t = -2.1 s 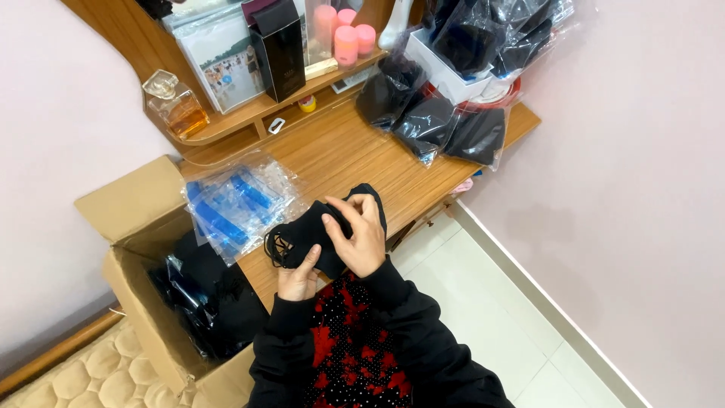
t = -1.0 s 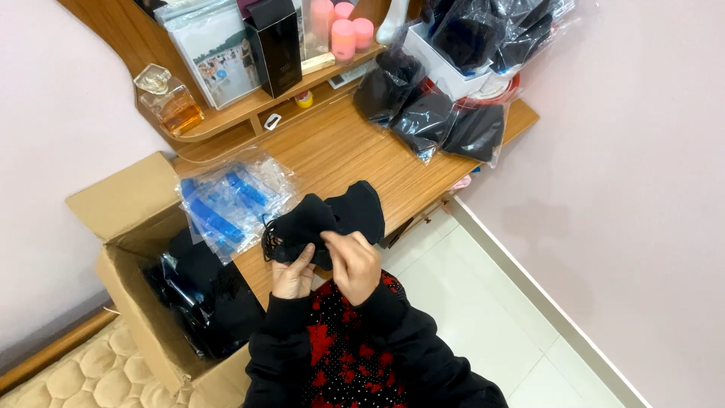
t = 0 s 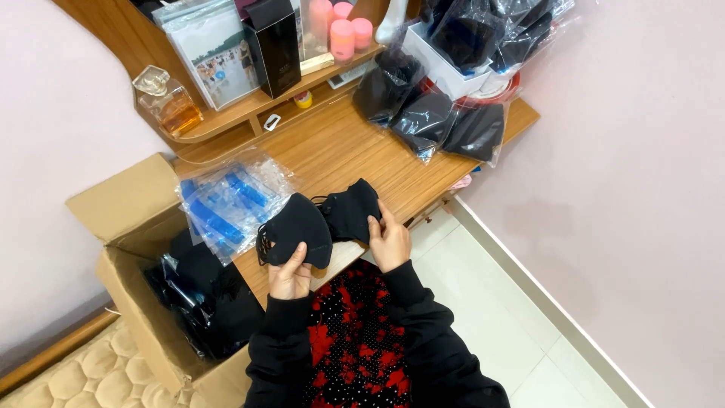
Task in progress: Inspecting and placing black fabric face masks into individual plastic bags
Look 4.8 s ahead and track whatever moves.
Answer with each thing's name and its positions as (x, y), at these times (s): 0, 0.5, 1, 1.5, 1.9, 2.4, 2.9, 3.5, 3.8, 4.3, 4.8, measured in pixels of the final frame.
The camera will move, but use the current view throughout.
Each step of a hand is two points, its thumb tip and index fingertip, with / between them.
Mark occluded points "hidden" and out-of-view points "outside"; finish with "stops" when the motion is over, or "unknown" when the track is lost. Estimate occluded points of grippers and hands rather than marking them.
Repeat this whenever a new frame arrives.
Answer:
black fabric face mask: hidden hidden hidden hidden (307, 230) (309, 222) (303, 225) (353, 209) stops
left hand: (303, 243)/(284, 228) (307, 244)/(290, 229) (307, 242)/(295, 232) (312, 244)/(301, 233) (316, 243)/(304, 229) (309, 244)/(297, 230) (310, 245)/(294, 232) stops
right hand: (371, 219)/(379, 203) (370, 220)/(379, 198) (369, 219)/(371, 205) (363, 213)/(362, 195) (321, 219)/(319, 198) (323, 246)/(316, 237) (338, 241)/(326, 235) (374, 215)/(378, 203) (372, 216)/(379, 202) (370, 218)/(370, 204) (370, 218)/(370, 204)

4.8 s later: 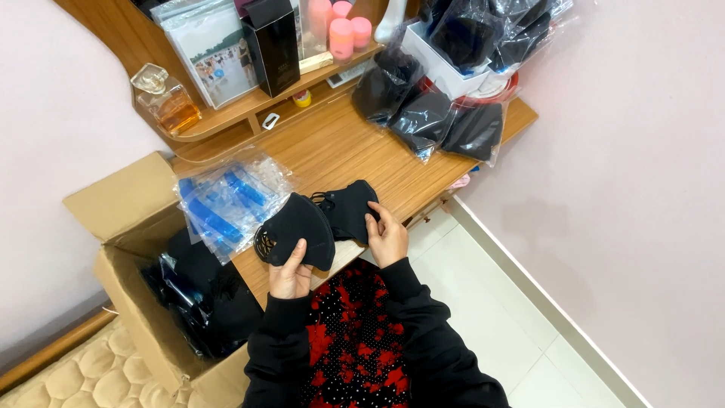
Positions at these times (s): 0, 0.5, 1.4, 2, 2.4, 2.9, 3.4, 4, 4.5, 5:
black fabric face mask: hidden hidden (300, 229) (307, 222) (349, 201) (349, 209) (350, 209) (350, 208) (350, 208) hidden
left hand: (303, 241)/(290, 228) (304, 239)/(293, 229) (309, 241)/(296, 227) (310, 243)/(294, 227) (298, 240)/(282, 227) (299, 241)/(284, 229) (300, 242)/(286, 230) (301, 241)/(289, 230) (310, 244)/(295, 227) (319, 246)/(302, 227)
right hand: (369, 216)/(369, 203) (371, 215)/(371, 203) (314, 231)/(313, 220) (337, 231)/(329, 224) (372, 212)/(369, 208) (371, 219)/(376, 204) (368, 220)/(374, 203) (367, 219)/(371, 204) (360, 213)/(361, 198) (321, 225)/(317, 204)

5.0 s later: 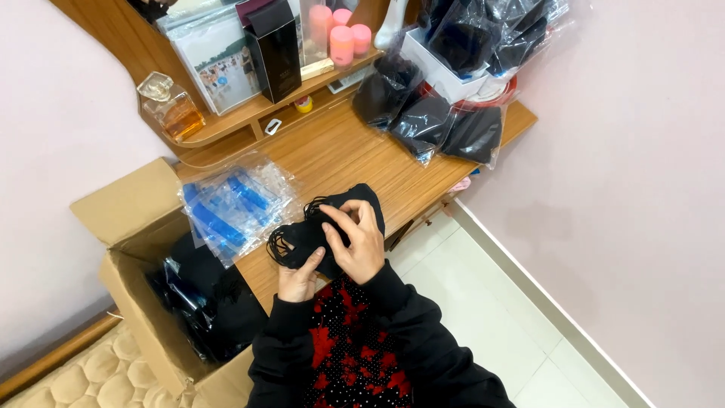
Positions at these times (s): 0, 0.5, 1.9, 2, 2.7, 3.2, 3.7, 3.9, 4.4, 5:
black fabric face mask: (312, 233) (311, 227) (353, 212) (353, 212) (354, 210) hidden hidden hidden hidden hidden
black fabric face mask: hidden hidden hidden hidden hidden (312, 232) (307, 228) (308, 226) (320, 220) (351, 213)
left hand: (323, 248)/(306, 230) (316, 246)/(303, 232) (303, 246)/(288, 233) (303, 245)/(289, 233) (311, 244)/(300, 232) (320, 246)/(309, 231) (312, 245)/(303, 234) (314, 245)/(303, 231) (309, 246)/(296, 231) (300, 243)/(287, 233)
right hand: (326, 227)/(321, 207) (335, 238)/(332, 231) (370, 220)/(378, 203) (370, 222)/(379, 201) (371, 218)/(368, 205) (324, 221)/(325, 198) (321, 239)/(317, 231) (324, 243)/(322, 235) (353, 226)/(343, 222) (373, 219)/(375, 209)

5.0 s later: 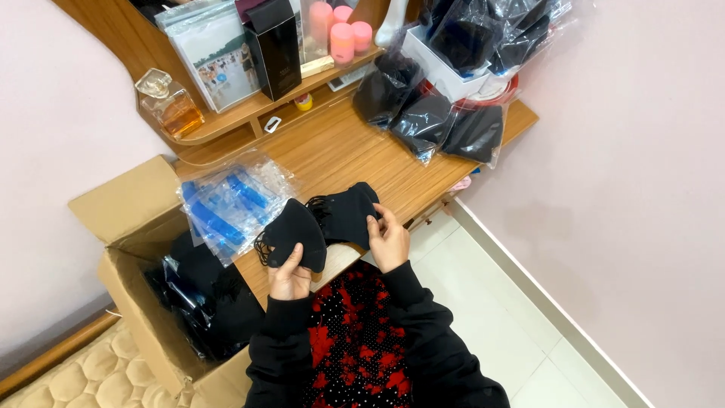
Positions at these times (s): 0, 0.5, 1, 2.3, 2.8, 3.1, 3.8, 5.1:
black fabric face mask: hidden hidden hidden (299, 235) (308, 230) (306, 231) (347, 210) (351, 211)
left hand: (299, 242)/(285, 232) (301, 243)/(289, 233) (302, 242)/(293, 232) (311, 241)/(298, 229) (317, 243)/(306, 231) (315, 245)/(304, 234) (307, 244)/(300, 238) (307, 239)/(299, 230)
right hand: (372, 218)/(374, 208) (371, 218)/(375, 205) (369, 219)/(370, 208) (313, 229)/(310, 219) (330, 242)/(329, 235) (333, 223)/(328, 215) (366, 212)/(371, 202) (364, 218)/(362, 206)

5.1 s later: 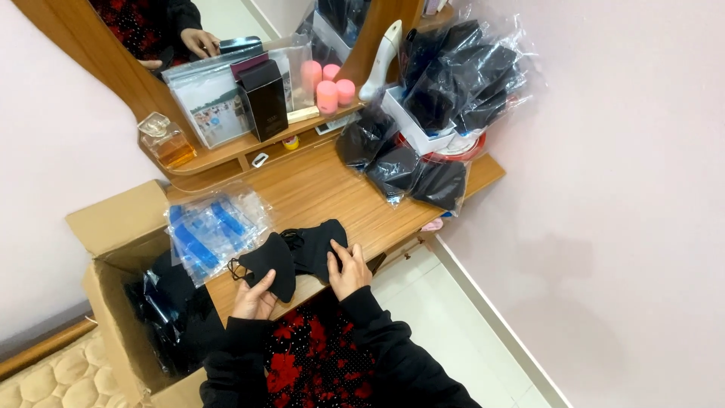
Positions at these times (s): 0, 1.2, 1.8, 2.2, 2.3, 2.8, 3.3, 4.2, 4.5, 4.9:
black fabric face mask: hidden (271, 262) (277, 254) (316, 236) (316, 243) (316, 244) (313, 245) (313, 245) hidden hidden
left hand: (274, 269)/(269, 260) (283, 267)/(275, 261) (283, 275)/(270, 259) (265, 273)/(255, 256) (265, 273)/(255, 253) (269, 275)/(257, 254) (271, 274)/(259, 253) (275, 274)/(265, 258) (277, 272)/(271, 261) (280, 277)/(272, 267)
right hand: (330, 254)/(330, 243) (279, 255)/(280, 246) (296, 261)/(293, 256) (339, 242)/(338, 238) (338, 247)/(337, 244) (338, 247)/(342, 236) (329, 250)/(334, 237) (325, 251)/(328, 235) (286, 269)/(287, 262) (283, 277)/(274, 268)

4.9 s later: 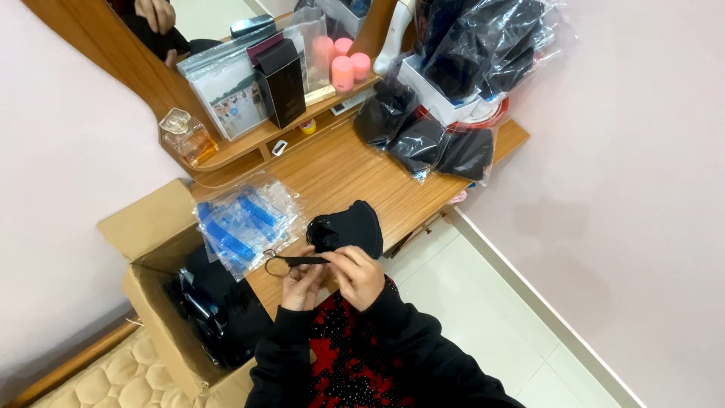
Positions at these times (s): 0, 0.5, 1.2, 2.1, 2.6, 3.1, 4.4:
bunch of black face masks: (306, 261) (350, 227) hidden hidden hidden hidden hidden
stack of black face masks: (350, 229) (350, 229) (351, 229) (376, 252) (377, 256) (370, 255) (376, 255)
left hand: (322, 263)/(313, 254) (316, 262)/(308, 245) (315, 263)/(309, 244) (301, 260)/(310, 254) (334, 262)/(333, 219) (334, 268)/(333, 233) (336, 268)/(343, 233)
right hand: (332, 263)/(322, 255) (369, 233)/(372, 220) (357, 237)/(378, 216) (369, 258)/(395, 233) (345, 261)/(357, 243) (344, 264)/(351, 245) (348, 265)/(353, 238)

